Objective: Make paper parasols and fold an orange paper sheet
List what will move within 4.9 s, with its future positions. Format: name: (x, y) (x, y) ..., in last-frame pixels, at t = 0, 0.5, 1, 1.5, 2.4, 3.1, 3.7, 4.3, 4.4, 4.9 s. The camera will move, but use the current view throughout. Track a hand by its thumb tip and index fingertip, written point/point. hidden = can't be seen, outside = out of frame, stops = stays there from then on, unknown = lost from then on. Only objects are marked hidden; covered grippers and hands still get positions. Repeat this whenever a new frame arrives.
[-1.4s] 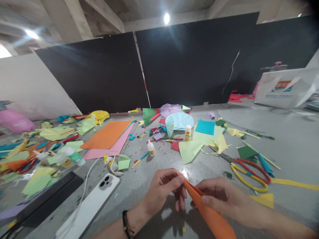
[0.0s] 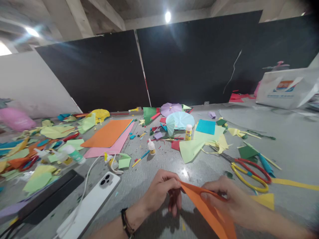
folded orange paper sheet: (211, 210) (213, 211) (212, 206) (209, 207) (212, 204) (211, 201) (206, 193) (204, 190) (204, 190) (207, 195)
left hand: (181, 185)/(181, 196) (180, 183)/(179, 193) (180, 179)/(183, 190) (185, 179)/(188, 186) (185, 178)/(186, 186) (183, 172)/(185, 184) (192, 182)/(199, 184) (187, 178)/(194, 177) (186, 177)/(193, 177) (186, 176)/(194, 182)
right hand: (198, 192)/(216, 209) (199, 195)/(215, 206) (198, 188)/(217, 201) (199, 194)/(212, 207) (199, 182)/(211, 200) (200, 176)/(203, 182) (202, 177)/(203, 182) (199, 174)/(200, 178) (199, 173)/(200, 178) (201, 177)/(201, 167)

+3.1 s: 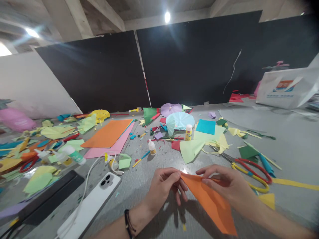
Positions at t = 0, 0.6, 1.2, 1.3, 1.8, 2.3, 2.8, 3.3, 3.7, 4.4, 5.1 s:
folded orange paper sheet: (212, 200) (206, 193) (204, 190) (205, 190) (208, 195) (210, 200) (209, 199) (200, 193) (196, 191) (183, 177) (205, 197)
left hand: (183, 172)/(185, 184) (193, 182)/(199, 184) (187, 178)/(194, 178) (186, 177)/(193, 177) (186, 176)/(194, 182) (186, 179)/(195, 194) (186, 178)/(195, 194) (192, 182)/(200, 193) (193, 182)/(199, 190) (183, 176)/(191, 179) (187, 176)/(188, 182)
right hand: (200, 176)/(203, 182) (203, 176)/(203, 182) (199, 174)/(200, 178) (200, 173)/(201, 178) (202, 177)/(201, 167) (203, 180)/(202, 170) (202, 178)/(201, 169) (204, 183)/(201, 181) (203, 187)/(194, 188) (200, 189)/(186, 183) (198, 186)/(193, 183)

